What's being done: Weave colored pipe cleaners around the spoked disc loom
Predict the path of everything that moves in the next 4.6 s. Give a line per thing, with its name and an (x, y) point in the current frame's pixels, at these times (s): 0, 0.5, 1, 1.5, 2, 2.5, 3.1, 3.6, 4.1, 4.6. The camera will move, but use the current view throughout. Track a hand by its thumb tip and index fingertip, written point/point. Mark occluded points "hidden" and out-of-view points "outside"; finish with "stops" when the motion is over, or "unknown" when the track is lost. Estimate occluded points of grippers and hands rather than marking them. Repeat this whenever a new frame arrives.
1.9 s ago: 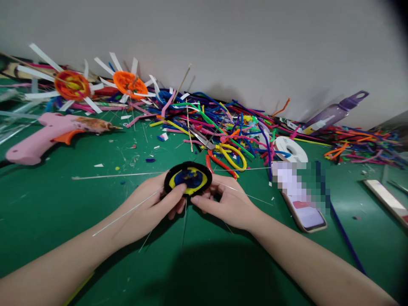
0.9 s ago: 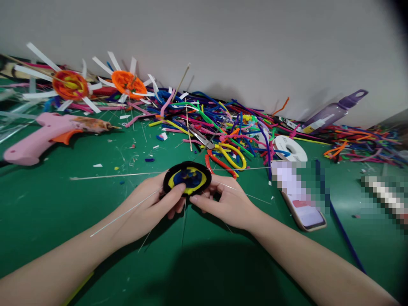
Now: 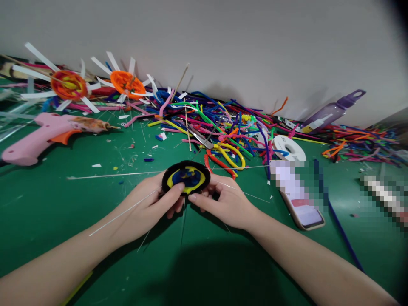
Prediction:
spoked disc loom woven with black, yellow and blue pipe cleaners: (186, 178) (186, 178) (186, 178) (186, 178) (185, 177) (189, 181) (184, 178) (188, 194) (196, 177) (193, 179)
left hand: (188, 183)/(181, 200) (188, 184)/(181, 202) (188, 183)/(181, 200) (187, 184)/(179, 206) (188, 184)/(178, 210) (191, 189)/(177, 215) (183, 177)/(179, 187) (183, 185)/(187, 192) (182, 187)/(190, 192) (187, 189)/(182, 204)
right hand: (188, 199)/(191, 194) (187, 199)/(190, 194) (188, 198)/(190, 195) (189, 197)/(189, 200) (190, 197)/(196, 204) (195, 185)/(200, 200) (204, 185)/(206, 203) (196, 188)/(206, 201) (203, 175)/(204, 188) (200, 181)/(202, 193)

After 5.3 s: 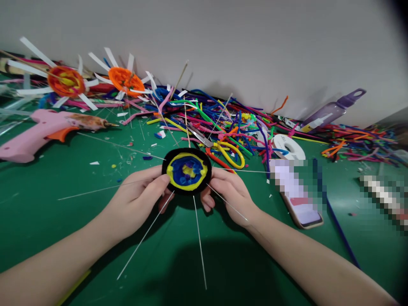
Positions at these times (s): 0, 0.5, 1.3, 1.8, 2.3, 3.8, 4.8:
spoked disc loom woven with black, yellow and blue pipe cleaners: (187, 171) (190, 176) (189, 181) (192, 183) (195, 174) (185, 175) (191, 183)
left hand: (172, 175)/(167, 197) (177, 175)/(171, 199) (179, 188)/(171, 208) (172, 176)/(176, 207) (184, 191)/(191, 192) (183, 186)/(164, 221) (170, 169)/(169, 201)
right hand: (208, 178)/(206, 192) (199, 181)/(201, 192) (217, 167)/(210, 185) (204, 178)/(206, 191) (202, 180)/(203, 192) (208, 174)/(210, 189) (198, 183)/(196, 191)

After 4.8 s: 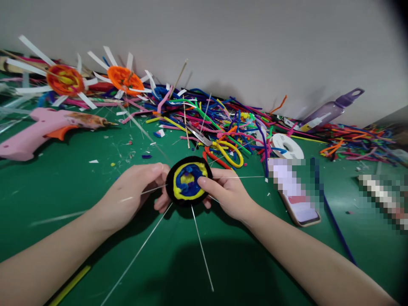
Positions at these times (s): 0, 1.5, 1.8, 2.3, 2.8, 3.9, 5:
spoked disc loom woven with black, yellow and blue pipe cleaners: (189, 180) (191, 173) (190, 176) (191, 176) (187, 170) (187, 174) (178, 189)
left hand: (168, 167)/(167, 198) (185, 184)/(176, 209) (184, 182)/(174, 211) (183, 184)/(176, 210) (178, 172)/(170, 195) (171, 167)/(176, 181) (184, 179)/(187, 166)
right hand: (195, 181)/(194, 188) (199, 175)/(195, 184) (198, 178)/(197, 187) (198, 178)/(197, 188) (200, 180)/(203, 192) (204, 170)/(215, 188) (197, 180)/(202, 196)

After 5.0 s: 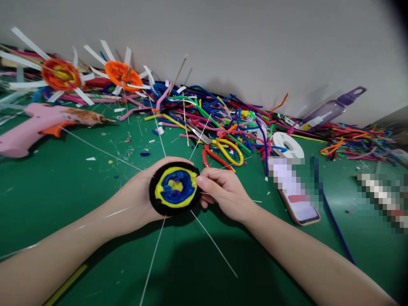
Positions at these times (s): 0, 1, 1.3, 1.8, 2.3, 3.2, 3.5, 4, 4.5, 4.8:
spoked disc loom woven with black, yellow and blue pipe cleaners: (176, 188) (178, 184) (181, 179) (184, 176) (186, 173) (185, 173) (184, 175) (187, 171) (185, 174) (184, 174)
right hand: (196, 179)/(201, 195) (194, 179)/(206, 193) (197, 175)/(209, 189) (199, 171)/(211, 187) stops

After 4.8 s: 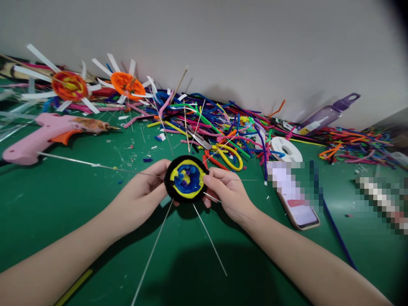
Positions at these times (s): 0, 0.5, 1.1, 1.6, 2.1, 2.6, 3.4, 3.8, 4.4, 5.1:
spoked disc loom woven with black, yellow and blue pipe cleaners: (187, 179) (186, 190) (184, 194) (181, 191) (182, 205) (184, 216) (184, 214) (184, 243) (182, 253) (185, 243)
left hand: (180, 177)/(183, 177) (178, 175)/(192, 171) (186, 180)/(194, 176) (179, 174)/(189, 173) (187, 185)/(194, 191) (189, 194)/(187, 210) (190, 194)/(192, 205) (192, 219)/(196, 227) (193, 225)/(187, 238) (192, 215)/(193, 226)
right hand: (201, 174)/(214, 191) (201, 176)/(207, 190) (205, 176)/(207, 176) (203, 177)/(202, 179) (212, 168)/(208, 163) (198, 184)/(200, 185) (201, 180)/(202, 184) (206, 176)/(198, 180) (185, 216)/(182, 214) (187, 207)/(190, 203)

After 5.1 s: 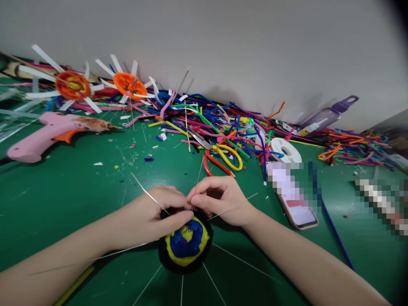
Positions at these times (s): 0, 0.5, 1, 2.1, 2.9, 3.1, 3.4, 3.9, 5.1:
spoked disc loom woven with black, yellow and blue pipe cleaners: (186, 240) (185, 242) (186, 237) (183, 210) (181, 194) (183, 197) (183, 199) (183, 198) (191, 183)
left hand: (192, 213)/(193, 225) (192, 213)/(191, 226) (192, 210)/(191, 221) (185, 184)/(186, 198) (180, 172)/(180, 182) (181, 176)/(182, 185) (184, 179)/(189, 182) (184, 179)/(187, 181) (186, 181)/(190, 168)
right hand: (188, 205)/(190, 201) (189, 202)/(192, 201) (194, 188)/(191, 193) (198, 186)/(197, 186) (206, 183)/(197, 173) (203, 184)/(196, 175) (199, 183)/(195, 178) (201, 183)/(195, 174) (206, 175)/(200, 165)

